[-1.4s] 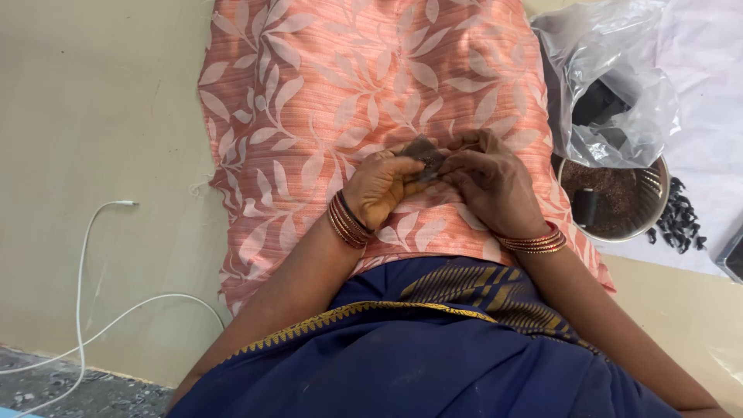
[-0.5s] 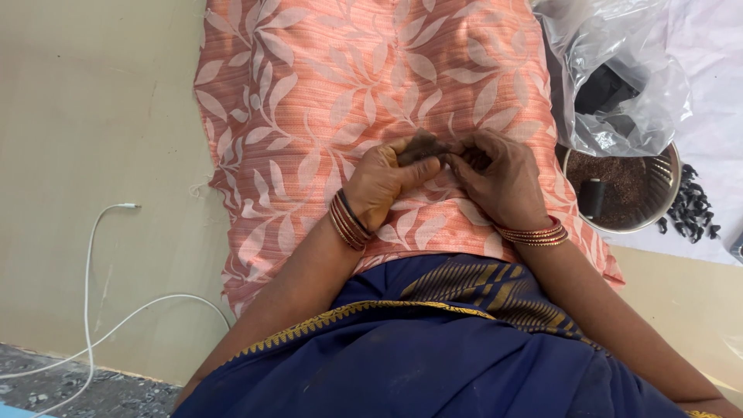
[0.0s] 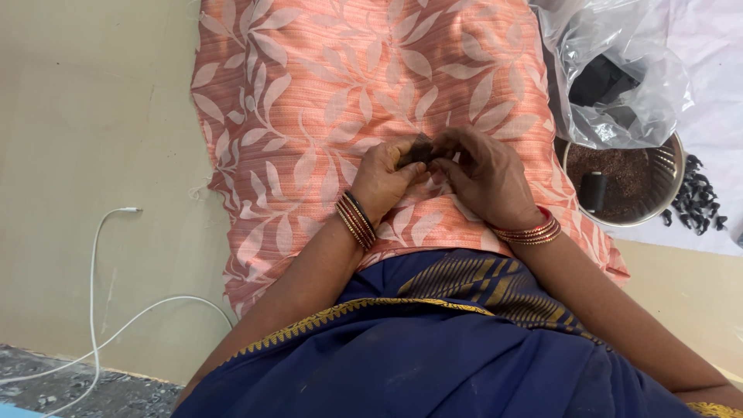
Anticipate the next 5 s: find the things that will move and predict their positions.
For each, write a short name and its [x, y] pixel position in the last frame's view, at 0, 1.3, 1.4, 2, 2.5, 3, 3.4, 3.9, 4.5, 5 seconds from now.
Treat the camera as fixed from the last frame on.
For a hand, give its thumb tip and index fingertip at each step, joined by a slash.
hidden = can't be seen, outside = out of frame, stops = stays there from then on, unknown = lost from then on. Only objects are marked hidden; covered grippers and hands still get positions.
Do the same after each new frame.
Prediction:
small black mesh fabric piece: [419, 152] [430, 154] [430, 155] [431, 154] [433, 156] [433, 158] [437, 168] [436, 169] [429, 178] [436, 180]
left hand: [421, 168]/[436, 151] [423, 158]/[424, 147] [423, 157]/[422, 146] [424, 159]/[427, 151] [425, 157]/[429, 148] [426, 163]/[425, 153] [429, 165]/[427, 161] [427, 164]/[424, 165] [427, 170]/[424, 163] [434, 178]/[425, 156]
right hand: [438, 165]/[442, 140] [440, 154]/[448, 145] [441, 157]/[444, 146] [443, 157]/[444, 148] [443, 155]/[443, 143] [443, 160]/[438, 152] [447, 158]/[437, 149] [441, 161]/[436, 150] [453, 178]/[423, 162] [448, 199]/[443, 179]

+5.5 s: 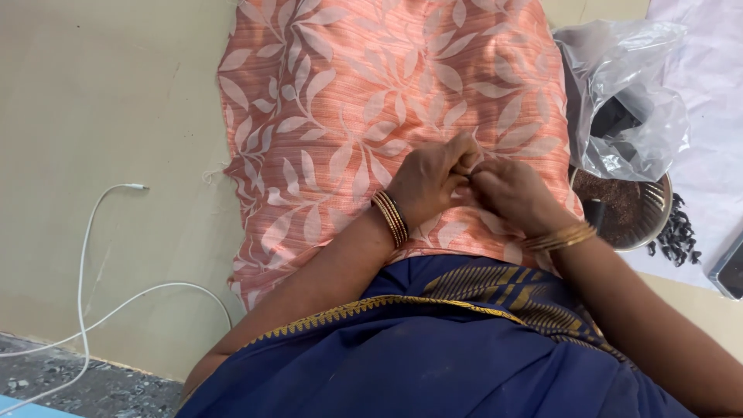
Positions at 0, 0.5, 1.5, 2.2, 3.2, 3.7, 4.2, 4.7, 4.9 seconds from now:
small black mesh fabric piece: [469, 175] [468, 166] [466, 173] [465, 175] [464, 165] [465, 182] [461, 158] [464, 175] [465, 181]
left hand: [468, 182]/[465, 158] [459, 161]/[440, 141] [459, 190]/[466, 160] [458, 168]/[465, 169] [457, 174]/[461, 164] [458, 178]/[458, 176] [457, 162]/[465, 159] [456, 178]/[455, 185] [461, 181]/[458, 178]
right hand: [479, 178]/[474, 186] [491, 156]/[483, 168] [483, 175]/[474, 182] [468, 184]/[475, 179] [484, 180]/[482, 163] [471, 194]/[468, 177] [479, 164]/[475, 162] [472, 197]/[464, 165] [470, 189]/[473, 182]

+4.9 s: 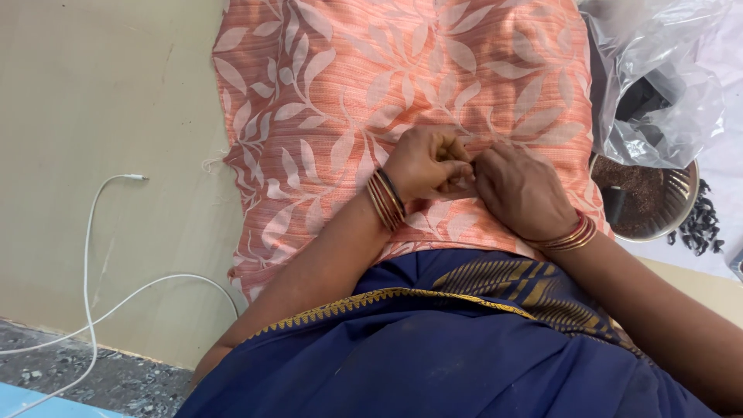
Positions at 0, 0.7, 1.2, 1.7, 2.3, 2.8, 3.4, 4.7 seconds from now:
left hand: [468, 168]/[465, 165] [461, 161]/[466, 160] [467, 170]/[463, 170] [473, 169]/[470, 164] [469, 145]/[466, 175] [472, 180]/[463, 164] [475, 144]/[474, 130] [386, 95]/[418, 108]
right hand: [477, 177]/[481, 170] [486, 170]/[475, 140] [476, 194]/[476, 172] [481, 167]/[475, 183] [475, 196]/[474, 150] [480, 164]/[470, 168] [633, 157]/[621, 168] [470, 162]/[469, 155]

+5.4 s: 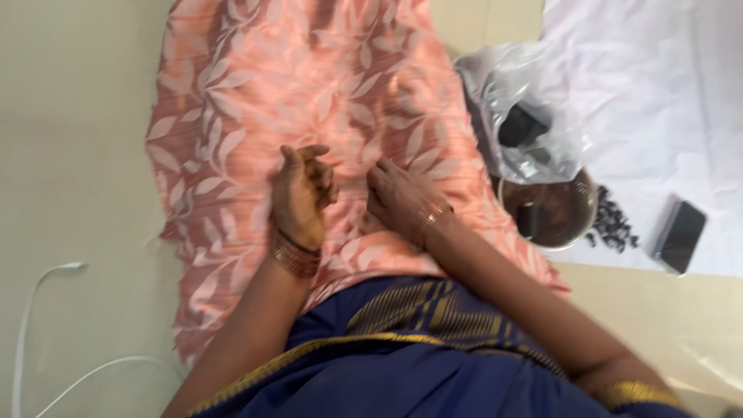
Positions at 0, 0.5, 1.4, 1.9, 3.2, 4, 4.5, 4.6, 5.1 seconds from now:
left hand: [282, 148]/[326, 153] [293, 146]/[332, 158] [306, 150]/[341, 165] [311, 146]/[342, 164] [393, 178]/[394, 176] [381, 178]/[385, 180] [385, 183]/[393, 182] [385, 185]/[394, 180] [390, 190]/[407, 178]
right hand: [373, 204]/[378, 184] [556, 206]/[559, 198] [505, 123]/[512, 127] [535, 118]/[531, 120] [505, 176]/[498, 177] [552, 195]/[555, 193] [538, 188]/[543, 190] [546, 191]/[553, 187] [508, 164]/[507, 168]

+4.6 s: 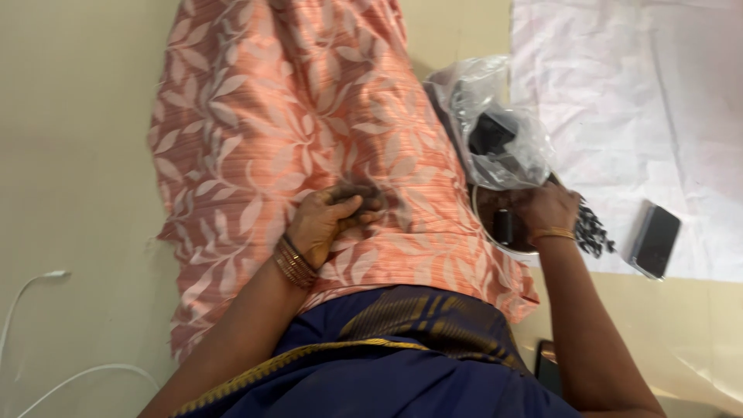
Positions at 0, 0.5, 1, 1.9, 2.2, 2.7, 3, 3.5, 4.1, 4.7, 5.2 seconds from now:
right hand: [521, 198]/[527, 195] [475, 173]/[475, 177] [368, 199]/[359, 186] [371, 192]/[351, 181] [379, 181]/[373, 175] [386, 208]/[372, 197] [387, 197]/[384, 188] [391, 194]/[387, 181] [384, 198]/[382, 184] [382, 193]/[379, 184] [377, 199]/[374, 189]

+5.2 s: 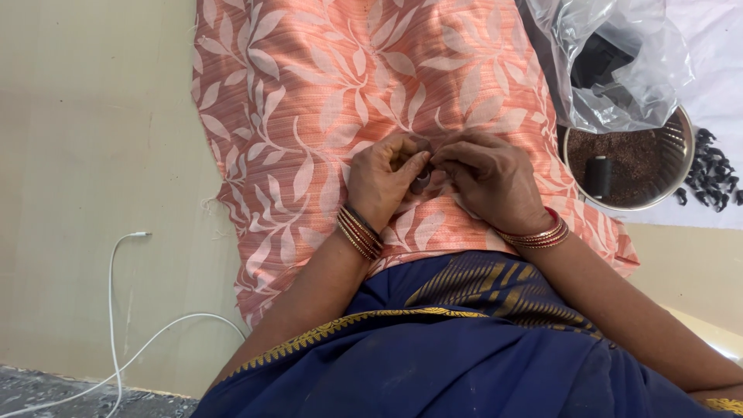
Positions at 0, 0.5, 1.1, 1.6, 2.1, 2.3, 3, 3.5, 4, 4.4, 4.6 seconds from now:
small black mesh fabric piece: [423, 174] [428, 172] [434, 169] [435, 171] [433, 144] [429, 160] [433, 165] [437, 170] [438, 173] [438, 162] hidden
left hand: [425, 156]/[425, 154] [422, 162]/[431, 150] [429, 163]/[431, 156] [429, 163]/[434, 157] [425, 164]/[422, 152] [425, 158]/[425, 153] [430, 172]/[428, 161] stops
right hand: [445, 166]/[442, 155] [444, 163]/[446, 137] [448, 157]/[445, 146] [448, 163]/[441, 146] [459, 144]/[457, 130] [451, 157]/[446, 146] [446, 165]/[444, 155] [446, 169]/[440, 159] [444, 167]/[438, 158] [452, 159]/[444, 150] [442, 191]/[413, 160]

